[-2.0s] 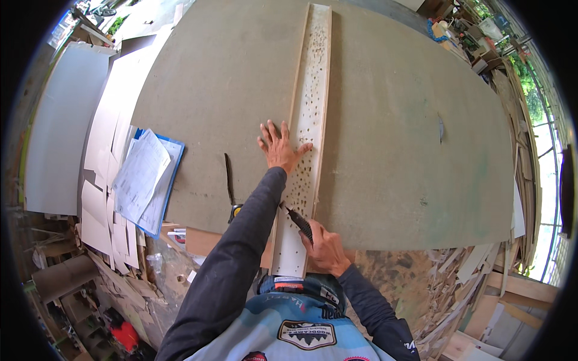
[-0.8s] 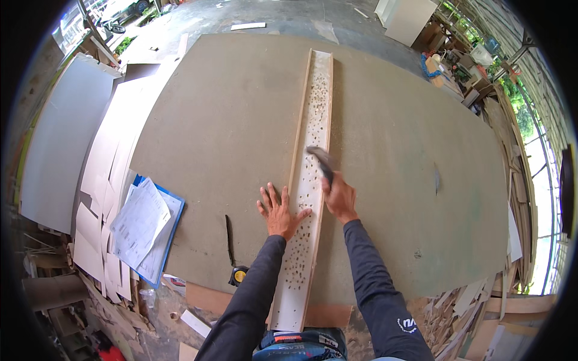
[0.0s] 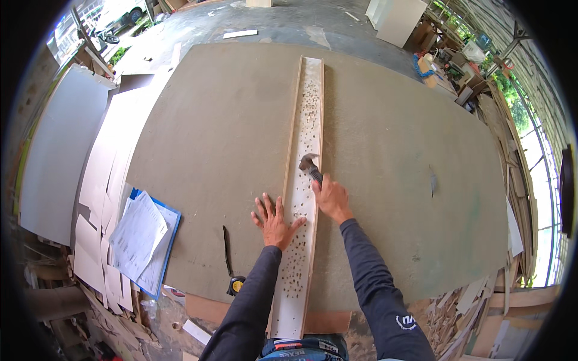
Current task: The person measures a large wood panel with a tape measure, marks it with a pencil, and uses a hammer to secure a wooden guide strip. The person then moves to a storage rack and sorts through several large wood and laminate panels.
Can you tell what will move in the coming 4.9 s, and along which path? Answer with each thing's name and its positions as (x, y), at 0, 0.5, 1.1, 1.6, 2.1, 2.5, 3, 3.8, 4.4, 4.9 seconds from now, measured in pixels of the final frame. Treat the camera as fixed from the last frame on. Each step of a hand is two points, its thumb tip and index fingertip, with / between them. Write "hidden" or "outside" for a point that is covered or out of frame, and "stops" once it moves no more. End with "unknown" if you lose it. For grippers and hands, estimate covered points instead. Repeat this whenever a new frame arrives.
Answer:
claw hammer: (314, 172) (319, 100) (327, 95) (315, 105) (304, 236) (296, 274) (287, 284) (287, 284) (287, 284) hidden
right hand: (313, 182)/(324, 184) (316, 111)/(324, 118) (321, 103)/(330, 109) (315, 112)/(325, 116) (308, 236)/(320, 233) (299, 273)/(311, 256) (308, 320)/(305, 314) (161, 319)/(156, 315) (156, 283)/(156, 281) (121, 274)/(124, 273)

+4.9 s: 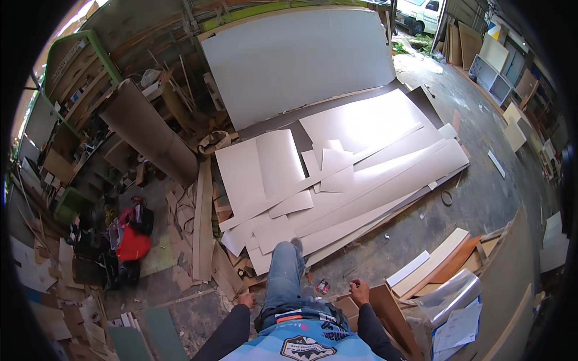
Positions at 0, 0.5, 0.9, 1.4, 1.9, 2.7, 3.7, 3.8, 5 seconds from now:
left hand: (252, 293)/(253, 294) (274, 239)/(273, 242) (283, 164)/(283, 168) (293, 134)/(292, 138) (295, 112)/(295, 115) (302, 70)/(302, 73) (287, 88)/(287, 92) (288, 89)/(287, 92) (308, 102)/(310, 103)
right hand: (350, 284)/(350, 283) (365, 199)/(363, 200) (369, 183)/(368, 185) (365, 170)/(365, 175) (373, 101)/(374, 105) (361, 96)/(360, 101) (319, 61)/(321, 64) (318, 61)/(319, 63) (281, 28)/(280, 22)

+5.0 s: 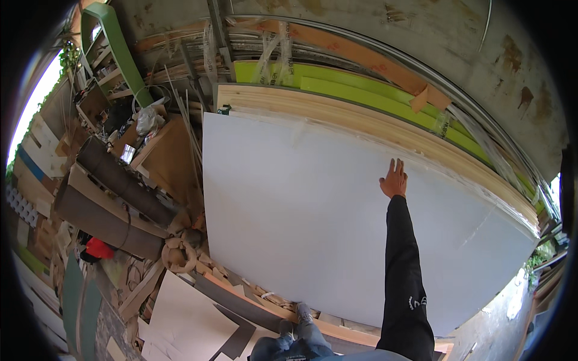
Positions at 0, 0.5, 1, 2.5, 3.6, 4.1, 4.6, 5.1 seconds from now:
large thin white laminate sheet: (348, 221) (337, 220) (325, 236) (315, 253) (334, 256) (325, 270) (296, 283) (258, 297)
left hand: (244, 359)/(248, 359) outside outside outside (250, 332)/(248, 327) (310, 283)/(294, 258) (363, 306)/(350, 300) (355, 331)/(336, 328)
right hand: (383, 178)/(394, 159) (388, 177)/(396, 162) (395, 190)/(405, 182) (405, 213)/(419, 203) (396, 238)/(404, 237) (394, 269)/(398, 267) (388, 207)/(390, 202) (402, 164)/(415, 145)

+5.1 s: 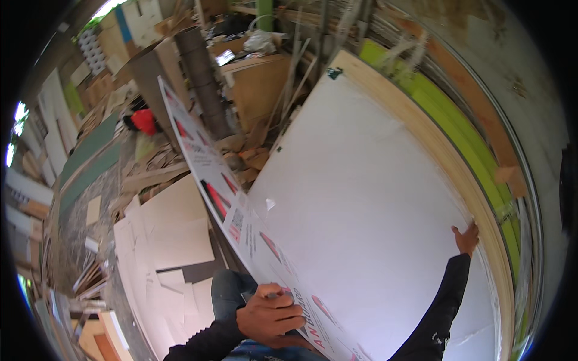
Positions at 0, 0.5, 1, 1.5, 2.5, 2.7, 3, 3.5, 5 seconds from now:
large thin white laminate sheet: (253, 244) (287, 219) (354, 273) (362, 285) (410, 334) stops
left hand: (312, 341)/(299, 324) (326, 338)/(316, 313) (332, 304)/(353, 279) (207, 294)/(207, 283) outside outside outside outside outside
right hand: (454, 229)/(476, 221) (457, 248)/(465, 238) outside (415, 360)/(447, 359) outside outside outside outside outside

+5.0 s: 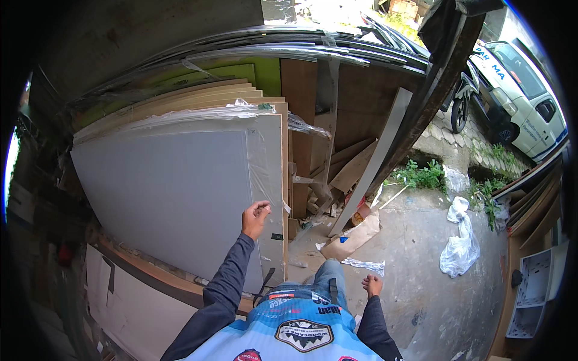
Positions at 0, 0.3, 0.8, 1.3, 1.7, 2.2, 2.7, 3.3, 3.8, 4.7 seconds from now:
large thin white laminate sheet: (167, 199) (167, 199) (167, 199) (167, 199) (167, 199) (167, 199) (161, 177) (142, 185) (116, 218) (93, 267)
bunch of wrapped boards and wood panels: (203, 122) (203, 122) (203, 122) (203, 122) (203, 122) (184, 121) (177, 123) (155, 141) (128, 195) (114, 256)
left hand: (267, 207)/(268, 204) (226, 179)/(229, 176) (303, 103)/(295, 101) (304, 105)/(296, 109) (307, 99)/(300, 98) (302, 101)/(292, 109) (298, 108)/(289, 113) (293, 126)/(281, 132) (272, 194)/(253, 205) (245, 320)/(231, 320)
right hand: (370, 275)/(367, 276) (365, 182)/(362, 185) (311, 50)/(320, 37) (311, 52)/(317, 34) (321, 53)/(324, 30) (307, 65)/(314, 34) (305, 65)/(312, 35) (309, 62)/(316, 34) (309, 62)/(315, 36) (308, 60)/(319, 40)

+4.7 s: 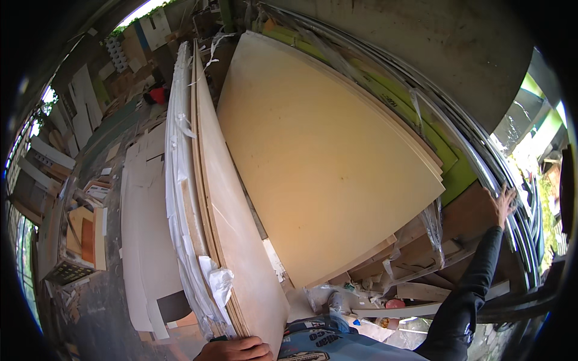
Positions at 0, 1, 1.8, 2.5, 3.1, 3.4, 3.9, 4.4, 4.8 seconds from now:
large thin white laminate sheet: (172, 194) (167, 187) (173, 199) (165, 196) (172, 190) (157, 176) (164, 180) (169, 191) (168, 194)
bunch of wrapped boards and wood panels: (203, 194) (199, 188) (194, 204) (188, 196) (186, 193) (177, 178) (182, 180) (184, 188) (185, 197)
plain yellowish plywood sheet: (321, 162) (319, 151) (294, 179) (235, 189) (225, 197) (228, 196) (225, 189) (226, 195) (228, 204)
yellowish plywood sheet with small knots: hidden hidden (321, 151) (321, 151) (321, 151) (321, 151) (320, 152) (316, 155) (302, 168)
left hand: outside outside outside outside (262, 351)/(252, 308) (260, 330)/(242, 305) (260, 323)/(246, 304) (259, 320)/(239, 308) (256, 318)/(243, 304)
right hand: (487, 192)/(507, 184) (437, 176)/(443, 179) (425, 198)/(430, 202) (267, 314)/(284, 292) (276, 305)/(251, 288) (288, 234)/(285, 232) (437, 172)/(441, 178) (442, 172)/(440, 177) (432, 190)/(428, 190)

